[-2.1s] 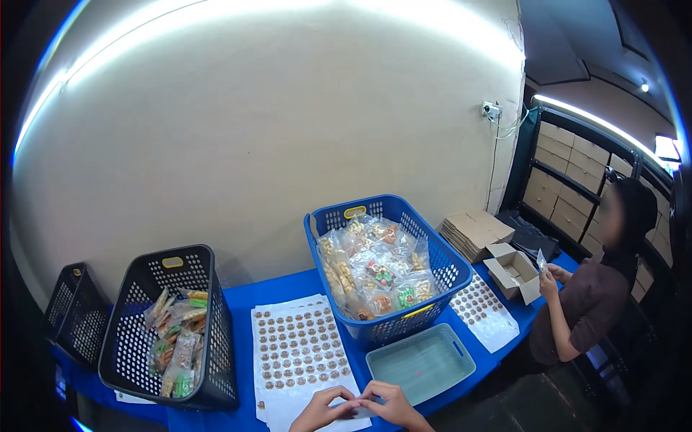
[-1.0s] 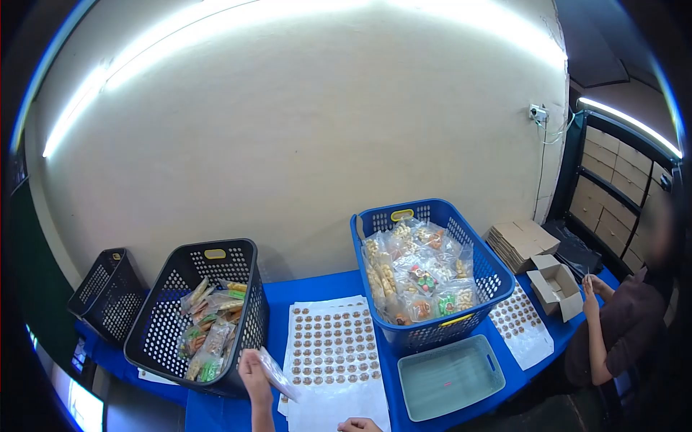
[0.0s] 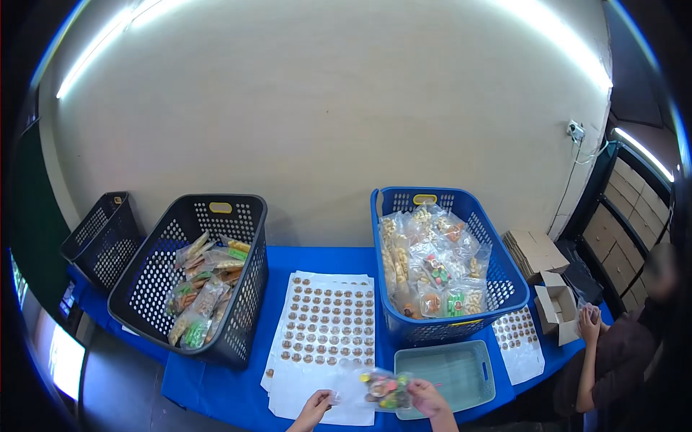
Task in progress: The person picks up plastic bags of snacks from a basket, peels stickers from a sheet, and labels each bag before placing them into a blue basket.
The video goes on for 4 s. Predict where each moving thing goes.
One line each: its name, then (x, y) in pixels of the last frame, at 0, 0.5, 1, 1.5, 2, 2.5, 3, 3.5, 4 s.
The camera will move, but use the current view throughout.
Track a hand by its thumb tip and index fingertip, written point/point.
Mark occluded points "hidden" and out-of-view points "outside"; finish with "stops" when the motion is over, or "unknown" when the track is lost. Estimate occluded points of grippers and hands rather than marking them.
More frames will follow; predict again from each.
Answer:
clear bag of colorful candies: (376, 389) (377, 376) (413, 328) (568, 311) (458, 280) (458, 280) (458, 280) (458, 280) hidden
clear bag of pale puffed snacks: (180, 327) (180, 327) (180, 327) (180, 327) (180, 327) (180, 327) (180, 327) (186, 312) (144, 272)
left hand: (329, 397)/(334, 394) (342, 417)/(342, 414) (372, 396)/(371, 391) (369, 409)/(366, 404) (280, 401)/(281, 396) (140, 291)/(140, 286) (182, 263)/(188, 257) (186, 320)/(198, 307) (124, 275)/(130, 259)
right hand: (409, 382)/(404, 386) (398, 375)/(403, 380) (460, 326)/(450, 325) (537, 308)/(529, 307) (472, 356)/(473, 350) (306, 414)/(307, 409) (338, 407)/(348, 404) (316, 423)/(330, 420) (244, 383)/(252, 372)

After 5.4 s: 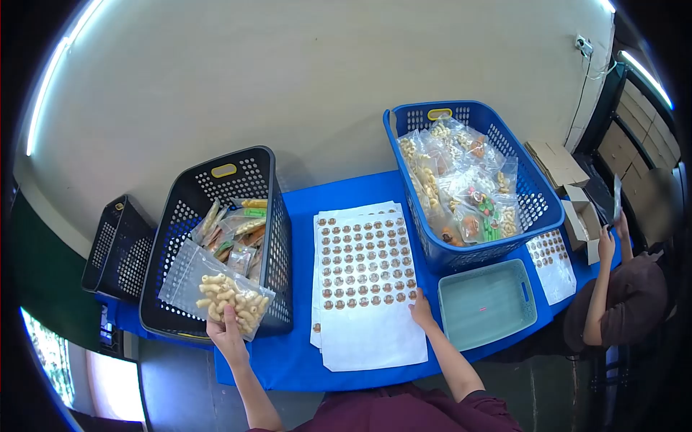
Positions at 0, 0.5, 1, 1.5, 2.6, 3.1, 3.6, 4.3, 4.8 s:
clear bag of pale puffed snacks: (218, 292) (219, 291) (219, 294) (218, 294) (218, 294) (224, 296) (384, 305) (400, 300) (401, 302)
round brown sticker: (412, 296) (412, 296) (412, 296) (412, 296) (411, 302) (415, 298) (421, 291) (403, 305) (402, 308)
left hand: (224, 302)/(225, 296) (227, 303)/(231, 300) (227, 301)/(231, 298) (227, 304)/(229, 298) (228, 306)/(230, 301) (229, 307)/(230, 299) (383, 313)/(377, 302) (391, 305)/(395, 303) (385, 304)/(393, 310)
right hand: (410, 305)/(417, 290) (410, 305)/(417, 291) (408, 305)/(415, 292) (408, 306)/(414, 290) (410, 312)/(413, 304) (422, 300)/(421, 300) (429, 291)/(428, 291) (410, 302)/(410, 291) (409, 303)/(414, 286)

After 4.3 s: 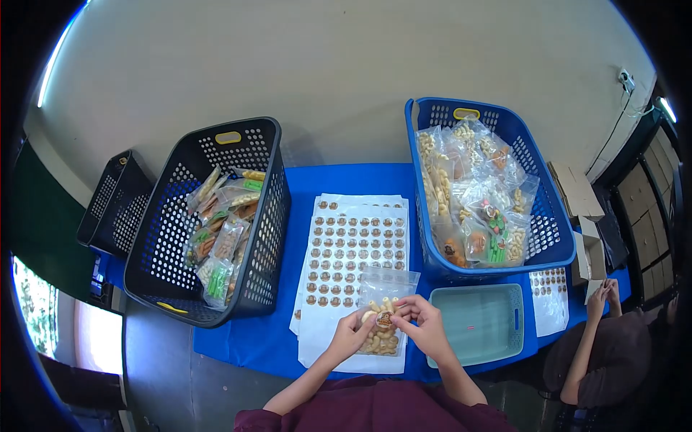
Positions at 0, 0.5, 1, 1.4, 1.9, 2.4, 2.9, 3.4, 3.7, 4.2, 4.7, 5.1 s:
clear bag of pale puffed snacks: (385, 313) (385, 316) (385, 316) (385, 318) (388, 326) (389, 333) (389, 329) (394, 335) (393, 329) (387, 338) (373, 332) (391, 340)
round brown sticker: (386, 320) (385, 322) (386, 322) (385, 324) (388, 332) (390, 340) (392, 336) (391, 340) (391, 335) (384, 345) (371, 342) (389, 348)
left hand: (374, 316)/(379, 312) (368, 313)/(377, 319) (383, 331)/(381, 314) (382, 334)/(379, 318) (388, 344)/(386, 324) (388, 349)/(387, 332) (377, 339)/(383, 328) (386, 338)/(389, 333) (385, 344)/(382, 336) (377, 349)/(379, 335) (368, 347)/(366, 331) (381, 352)/(379, 338)
right hand: (394, 319)/(397, 306) (394, 319)/(403, 301) (392, 322)/(404, 306) (393, 326)/(419, 297) (394, 328)/(417, 303) (401, 330)/(418, 306) (405, 332)/(420, 311) (397, 338)/(404, 328) (399, 332)/(403, 320) (393, 341)/(396, 330) (375, 351)/(380, 331) (396, 345)/(392, 342)

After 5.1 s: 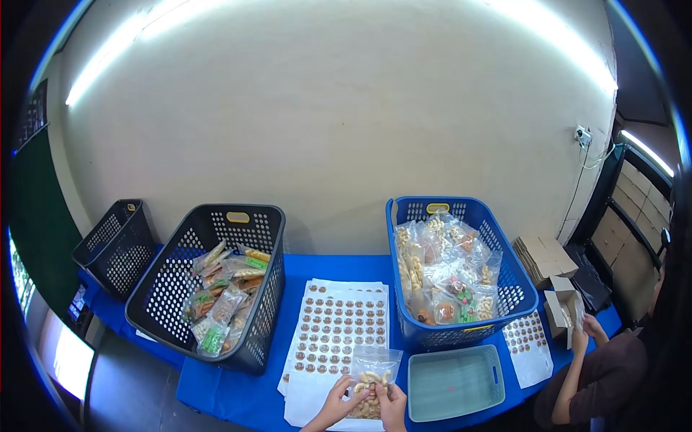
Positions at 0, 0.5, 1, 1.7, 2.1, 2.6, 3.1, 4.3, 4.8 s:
clear bag of pale puffed snacks: (373, 383) (366, 388) (384, 390) (382, 384) (373, 388) (343, 377) (341, 397) (392, 399) (354, 369)
round brown sticker: (372, 390) (366, 391) (380, 393) (380, 389) (372, 396) (337, 389) hidden hidden hidden
left hand: (365, 393)/(362, 383) (361, 388)/(364, 386) (376, 388)/(377, 391) (374, 384)/(374, 379) (367, 387)/(367, 384) (320, 356)/(329, 361) (348, 384)/(349, 382) (407, 389)/(413, 388) (352, 340)/(351, 344)
right hand: (377, 386)/(374, 386) (371, 392)/(373, 386) (384, 390)/(384, 386) (377, 394)/(385, 381) (372, 401)/(379, 388) (358, 405)/(366, 385) (355, 395)/(363, 397) (411, 404)/(419, 404) (373, 388)/(385, 393)

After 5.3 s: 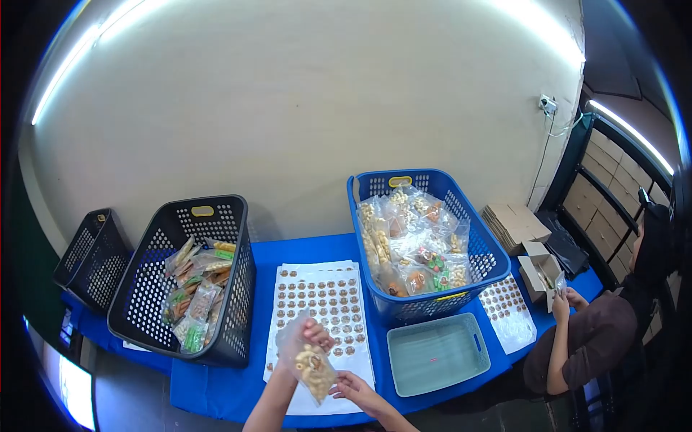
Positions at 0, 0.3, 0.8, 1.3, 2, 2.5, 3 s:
clear bag of pale puffed snacks: (309, 362) (315, 371) (344, 366) (415, 326) (411, 253) stops
round brown sticker: (314, 362) (316, 372) (344, 372) (418, 329) hidden hidden hidden
left hand: (304, 318)/(305, 327) (305, 336)/(323, 334) (341, 378)/(345, 371) (340, 369)/(343, 361) (226, 373)/(229, 370) (156, 328)/(157, 324) (190, 268)/(194, 265)
right hand: (339, 382)/(331, 380) (344, 390)/(337, 392) (355, 392)/(354, 385) (422, 353)/(420, 346) (411, 289)/(403, 272) (346, 319)/(343, 303) (297, 374)/(297, 378)

